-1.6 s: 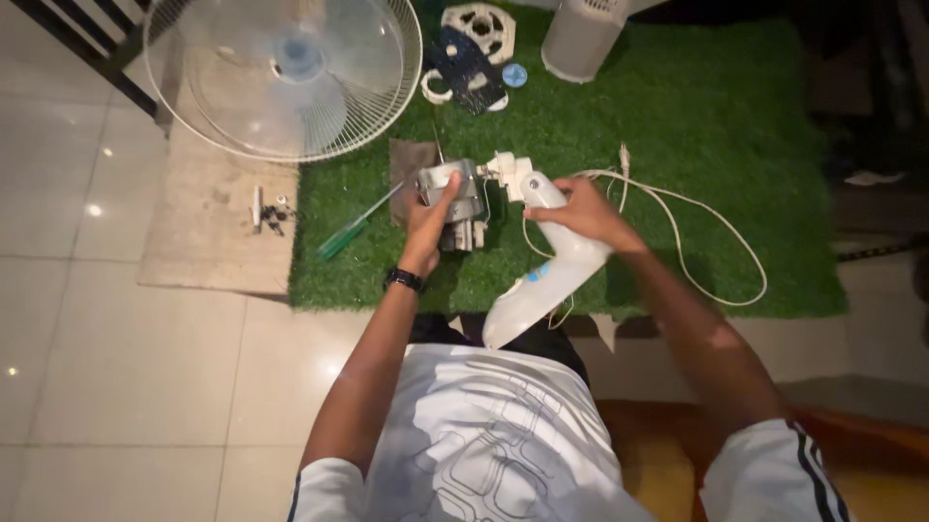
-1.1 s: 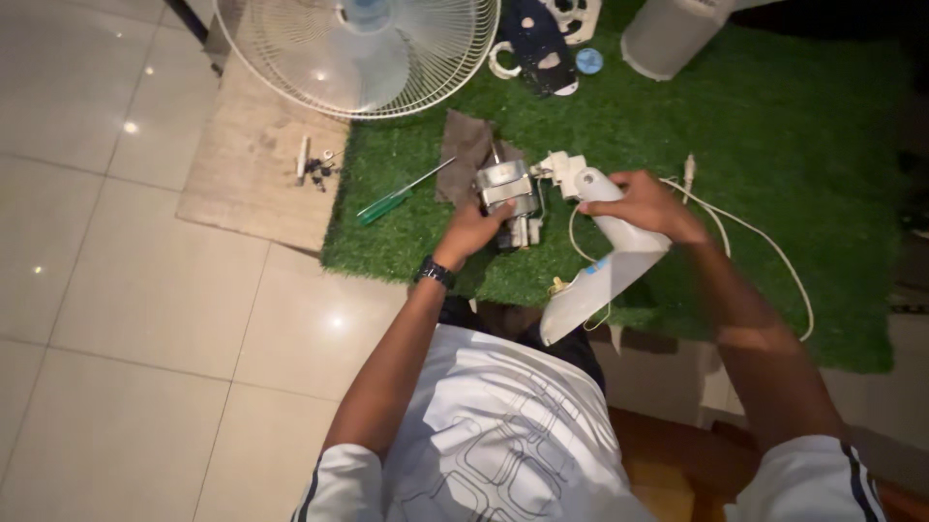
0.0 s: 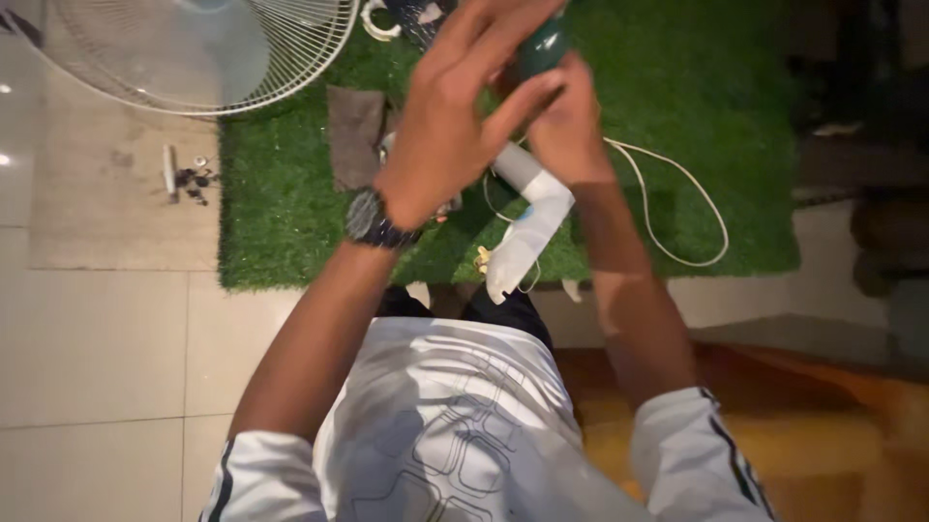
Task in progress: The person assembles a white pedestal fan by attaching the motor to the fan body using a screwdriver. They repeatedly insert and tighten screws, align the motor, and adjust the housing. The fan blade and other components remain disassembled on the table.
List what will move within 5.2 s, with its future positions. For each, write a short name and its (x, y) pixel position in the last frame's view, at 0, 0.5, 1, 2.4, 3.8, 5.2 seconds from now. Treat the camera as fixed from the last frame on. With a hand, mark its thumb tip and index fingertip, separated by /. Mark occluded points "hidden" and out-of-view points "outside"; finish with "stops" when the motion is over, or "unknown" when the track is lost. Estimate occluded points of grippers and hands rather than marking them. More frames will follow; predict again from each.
grey metal fan motor: (395, 152) (408, 147) (409, 148) (441, 201) (448, 218) (454, 223)
white plastic fan body: (534, 215) (529, 208) (530, 208) (551, 113) (525, 110) (519, 107)
green-handled screwdriver: (540, 51) (571, 50) (557, 49) hidden (511, 229) (516, 220)
left hand: (527, 90)/(515, 23) (489, 168)/(481, 114) (487, 170)/(483, 116) (446, 117)/(427, 79) (455, 171)/(451, 147) (454, 167)/(448, 146)
right hand: (508, 80)/(524, 43) (553, 25)/(550, 72) (545, 30)/(528, 64) (471, 122)/(492, 79) (515, 255)/(528, 278) (537, 237)/(532, 235)

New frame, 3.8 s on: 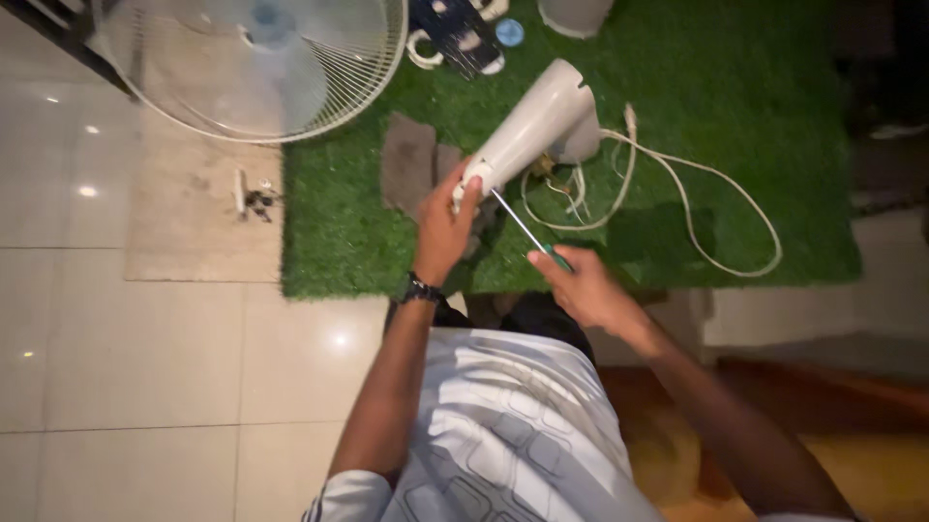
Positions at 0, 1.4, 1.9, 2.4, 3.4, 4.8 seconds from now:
white plastic fan body: (540, 123) (534, 121) (530, 108) (527, 108) (526, 111) (527, 116)
left hand: (476, 182)/(473, 162) (475, 178)/(470, 161) (469, 172)/(459, 159) (466, 176)/(458, 160) (457, 172)/(454, 160) (456, 175)/(454, 162)
right hand: (537, 260)/(551, 283) (555, 241)/(551, 240) (541, 235)/(539, 246) (543, 238)/(535, 256) (538, 245)/(546, 239) (536, 253)/(534, 253)

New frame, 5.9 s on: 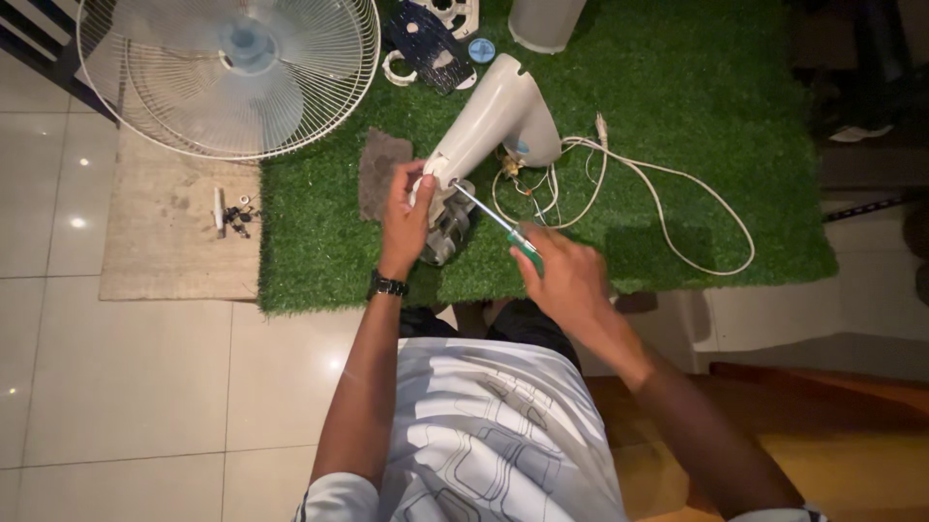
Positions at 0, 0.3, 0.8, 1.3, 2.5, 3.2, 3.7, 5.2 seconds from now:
right hand: (515, 241)/(517, 233) (505, 247)/(502, 252) (512, 241)/(515, 246) (515, 249)/(520, 231) (526, 250)/(535, 237) (523, 246)/(529, 242) (526, 252)/(532, 248) (522, 247)/(532, 230)

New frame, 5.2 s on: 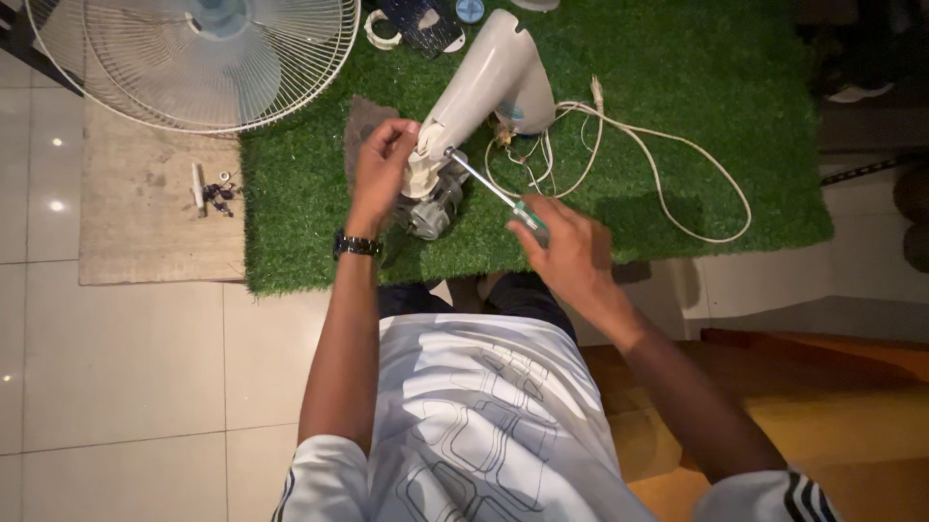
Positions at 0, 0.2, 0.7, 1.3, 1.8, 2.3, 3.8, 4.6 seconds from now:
grey metal fan motor: (433, 207) (432, 208) (421, 189) (425, 185) (423, 183) (424, 183) (429, 185) (435, 190)
white plastic fan body: (493, 75) (492, 74) (445, 44) (400, 35) (404, 31) (427, 36) (433, 36) (457, 41)
green-handled screwdriver: (508, 202) (512, 219) (463, 122) (444, 78) (425, 32) (430, 116) (471, 103) (501, 148)
left hand: (416, 133)/(424, 132) (414, 130)/(422, 131) (380, 86)/(391, 95) (363, 92)/(379, 103) (358, 96)/(376, 104) (356, 93)/(380, 101) (375, 100)/(400, 115) (390, 119)/(407, 109)
right hand: (517, 226)/(528, 207) (515, 214)/(503, 228) (478, 131)/(498, 118) (388, 53)/(409, 15) (408, 33)/(415, 12) (442, 145)/(449, 119) (501, 121)/(502, 112) (516, 171)/(528, 167)

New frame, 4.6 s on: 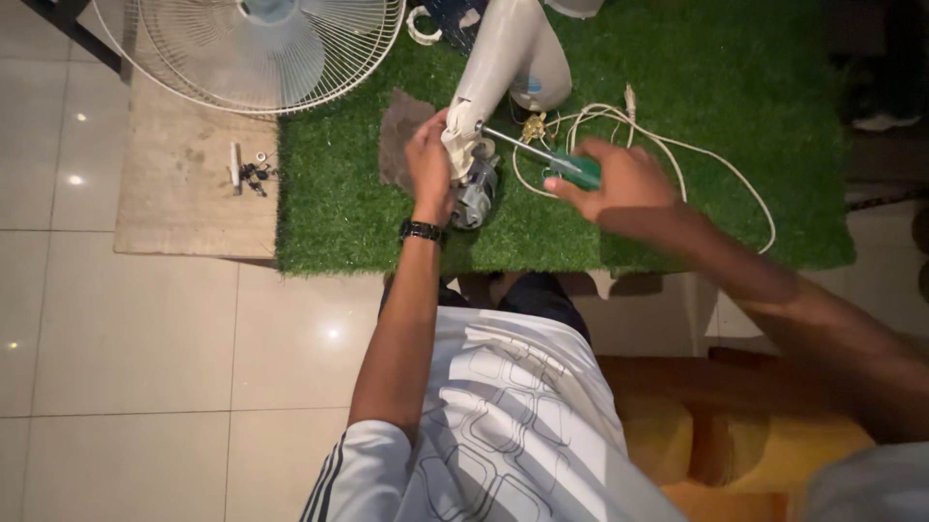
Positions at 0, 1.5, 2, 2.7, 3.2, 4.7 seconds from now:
grey metal fan motor: (473, 194) (485, 205) (475, 175) (486, 183) stops
white plastic fan body: (508, 51) (526, 61) (606, 129) (636, 165) (624, 159) (614, 162)
green-handled screwdriver: (549, 158) (592, 200) (727, 169) (584, 108) (580, 138) (595, 152)
left hand: (437, 122)/(453, 114) (498, 147)/(490, 127) (531, 198)/(542, 155) (535, 223)/(545, 191) (538, 223)/(544, 208) (534, 214)/(540, 186)
right hand: (563, 181)/(573, 177) (606, 214)/(615, 188) (786, 141)/(772, 144) (564, 74)/(572, 106) (555, 111)/(566, 136) (573, 131)/(583, 146)

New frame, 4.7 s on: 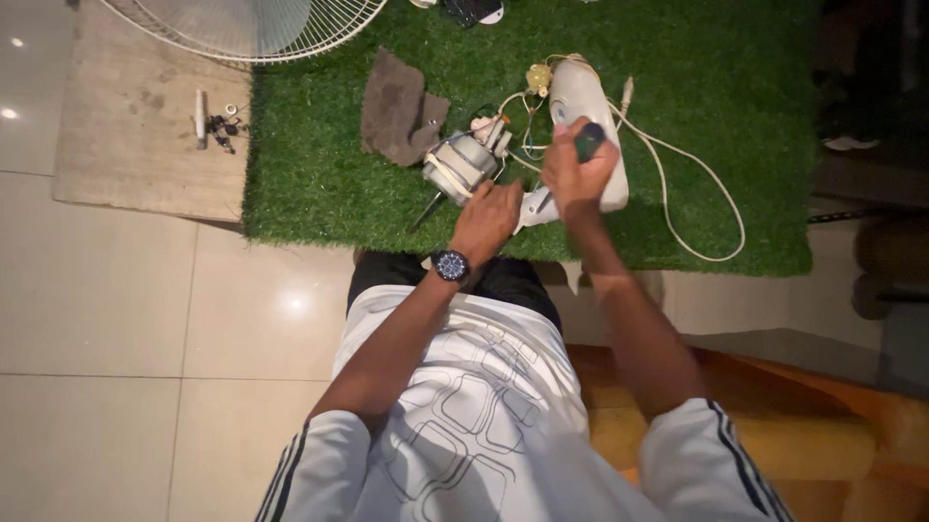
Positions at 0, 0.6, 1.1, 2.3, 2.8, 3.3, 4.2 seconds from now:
grey metal fan motor: (462, 164) (457, 160) (459, 160) (431, 128) (434, 111) (429, 109) (422, 89)
white plastic fan body: (595, 160) (591, 154) (598, 157) (580, 94) (539, 72) (541, 77) (585, 90)
green-handled screwdriver: (581, 149) (577, 164) (560, 173) (588, 187) stops
left hand: (508, 202)/(518, 174) (508, 198)/(512, 169) (502, 198)/(510, 164) (494, 152)/(489, 121) (454, 118)/(435, 90) (432, 86)/(473, 97) (463, 114)/(479, 108)
right hand: (561, 124)/(569, 142) (560, 134)/(570, 159) (533, 155)/(545, 178) (569, 163)/(622, 126) (559, 109)/(545, 43) (561, 111)/(542, 46) (579, 141)/(579, 79)

